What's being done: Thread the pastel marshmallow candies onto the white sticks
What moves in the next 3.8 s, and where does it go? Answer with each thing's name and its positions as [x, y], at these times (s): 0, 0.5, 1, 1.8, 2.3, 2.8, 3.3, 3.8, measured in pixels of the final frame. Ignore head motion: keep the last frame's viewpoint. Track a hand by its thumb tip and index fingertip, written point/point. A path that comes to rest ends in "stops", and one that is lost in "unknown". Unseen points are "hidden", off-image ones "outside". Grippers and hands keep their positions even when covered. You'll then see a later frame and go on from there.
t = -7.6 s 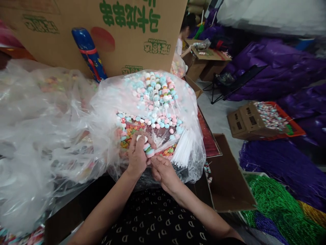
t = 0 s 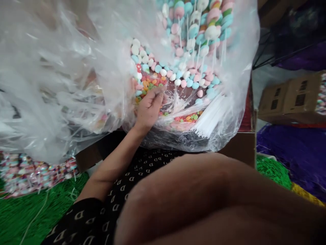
gray striped cloth: hidden outside outside outside outside [185, 122] [163, 102] [123, 160]
left hand: [164, 92]/[165, 93] [162, 93]/[168, 89] [140, 111]/[153, 103] outside outside [179, 123]/[181, 120] [159, 115]/[162, 99] [149, 134]/[150, 118]

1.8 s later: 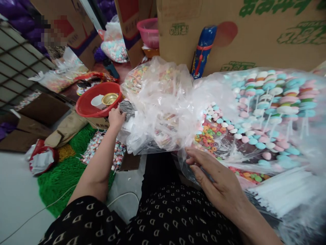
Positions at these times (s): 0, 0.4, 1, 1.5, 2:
gray striped cloth: [127, 109] [128, 108] [251, 174] [227, 147] [177, 175]
left hand: [126, 112]/[123, 113] [120, 107]/[119, 110] [247, 170]/[247, 170] [223, 156]/[228, 145] [207, 167]/[210, 154]
right hand: [195, 165]/[184, 149] [189, 157]/[178, 149] unknown

